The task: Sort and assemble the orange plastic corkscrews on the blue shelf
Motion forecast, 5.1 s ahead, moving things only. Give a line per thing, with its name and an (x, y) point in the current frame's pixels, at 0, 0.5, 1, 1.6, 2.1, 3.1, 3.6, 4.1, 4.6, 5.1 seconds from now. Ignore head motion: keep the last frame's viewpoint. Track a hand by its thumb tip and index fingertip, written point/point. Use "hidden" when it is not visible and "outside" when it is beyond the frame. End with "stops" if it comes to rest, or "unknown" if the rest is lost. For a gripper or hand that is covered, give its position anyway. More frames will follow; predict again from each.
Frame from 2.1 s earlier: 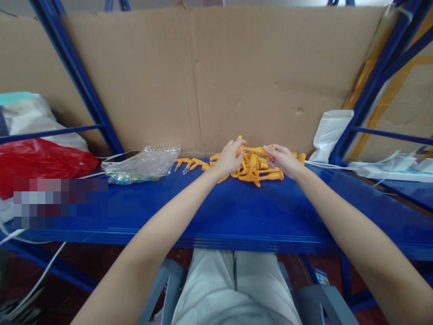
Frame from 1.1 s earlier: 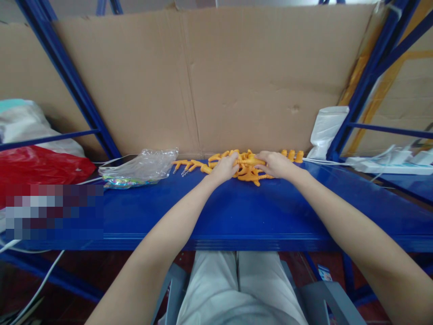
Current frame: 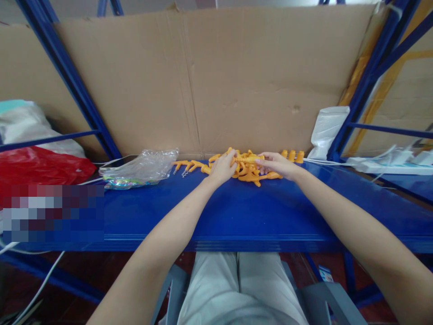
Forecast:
orange corkscrew T-handle with metal spiral: (233, 156) (234, 155) (235, 157) (238, 159) (236, 158) (233, 151) (233, 152) (234, 160) (230, 166) (228, 166)
left hand: (233, 162)/(237, 159) (232, 162)/(237, 159) (232, 164)/(236, 161) (237, 164)/(241, 160) (236, 164)/(241, 160) (230, 157)/(234, 152) (230, 160)/(236, 154) (230, 167)/(235, 164) (229, 174)/(233, 170) (228, 176)/(231, 169)
right hand: (253, 160)/(256, 163) (254, 159)/(255, 160) (254, 160)/(256, 161) (257, 150)/(264, 158) unknown

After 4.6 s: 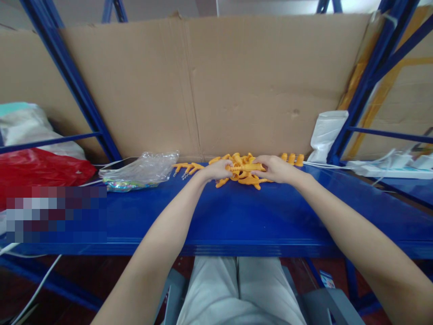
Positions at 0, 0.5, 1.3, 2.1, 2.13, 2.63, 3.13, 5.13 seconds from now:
orange corkscrew sleeve: (254, 167) (252, 165) (255, 167) (257, 165) (258, 164) (254, 164) (255, 165) (309, 164)
left hand: (229, 177)/(233, 173) (228, 179)/(231, 172) (231, 170)/(234, 165) (234, 171)/(236, 168) (234, 171)/(236, 168) (230, 167)/(232, 162) (230, 171)/(232, 167) (226, 171)/(229, 166)
right hand: (250, 171)/(251, 167) (251, 168)/(250, 163) (256, 172)/(253, 167) (261, 168)/(257, 162) (261, 167)/(257, 162) (255, 166)/(252, 161) (257, 170)/(256, 162) (305, 169)/(304, 168)

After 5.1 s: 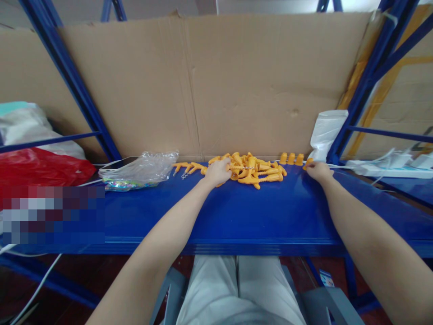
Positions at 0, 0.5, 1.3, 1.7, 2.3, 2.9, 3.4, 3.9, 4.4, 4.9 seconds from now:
orange corkscrew T-handle with metal spiral: (229, 166) (229, 166) (230, 166) (232, 166) (236, 162) (235, 158) (231, 151) (212, 158) (200, 163) (200, 165)
left hand: (226, 171)/(229, 166) (227, 171)/(230, 165) (232, 168)/(230, 164) (235, 170)/(235, 166) (241, 166)/(242, 153) (241, 161)/(241, 163) (233, 161)/(233, 160) unknown

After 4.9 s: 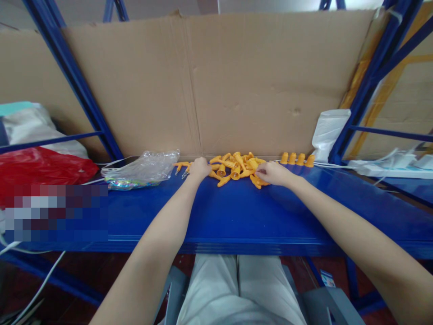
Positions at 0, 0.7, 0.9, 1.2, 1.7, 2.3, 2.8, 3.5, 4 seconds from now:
orange corkscrew sleeve: (224, 181) (229, 179) (228, 179) (232, 171) (235, 152) (234, 148) (257, 161) (256, 159) (254, 162)
right hand: (258, 172)/(258, 176) (257, 174)/(256, 179) (257, 175)/(256, 179) (257, 175)/(255, 179) (252, 172)/(251, 171) (249, 170)/(248, 167) (258, 165)/(256, 159) (259, 163)/(255, 156) (259, 158)/(254, 163)

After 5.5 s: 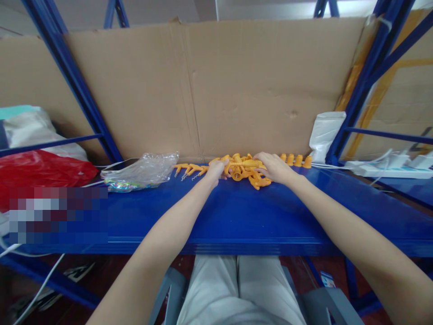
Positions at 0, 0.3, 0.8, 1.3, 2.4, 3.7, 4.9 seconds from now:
orange corkscrew T-handle with metal spiral: (225, 162) (226, 162) (225, 162) (223, 163) (223, 162) (226, 160) (200, 163)
orange corkscrew sleeve: (253, 163) (253, 167) (251, 166) (255, 164) (310, 164) (311, 163) hidden
left hand: (229, 160)/(231, 165) (227, 159)/(230, 164) (227, 159)/(231, 164) (223, 158)/(228, 163) (224, 158)/(229, 162) (229, 157)/(228, 162) (201, 169)/(200, 163)
right hand: (256, 168)/(251, 161) (251, 172)/(250, 160) (252, 172)/(249, 162) (260, 166)/(254, 161) (308, 167)/(314, 165) (309, 163)/(305, 162) (302, 162)/(299, 162)

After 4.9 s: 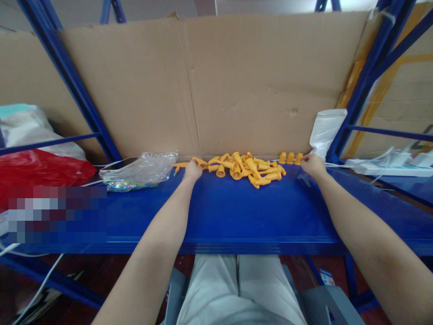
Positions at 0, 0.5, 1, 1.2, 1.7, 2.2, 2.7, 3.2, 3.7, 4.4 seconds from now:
orange corkscrew with sleeve: (252, 166) (252, 166) (252, 166) (254, 167) (257, 171) (256, 171) (259, 172) (261, 163) (252, 160) (246, 162)
left hand: (200, 168)/(199, 162) (209, 170)/(211, 165) (221, 170)/(214, 168) (221, 170)/(215, 169) (221, 169)/(218, 164) (220, 169)/(219, 164) (219, 168)/(219, 163) (219, 165)/(220, 163) (232, 157)/(232, 163) (236, 162)/(234, 162)
right hand: (302, 160)/(299, 161) (302, 161)/(297, 162) (301, 160)/(297, 162) (301, 161)/(297, 162) (300, 161)/(295, 161) (267, 168)/(253, 164) (267, 172)/(252, 169) (263, 164)/(261, 158) (257, 164)/(257, 158) (253, 167)/(251, 165)

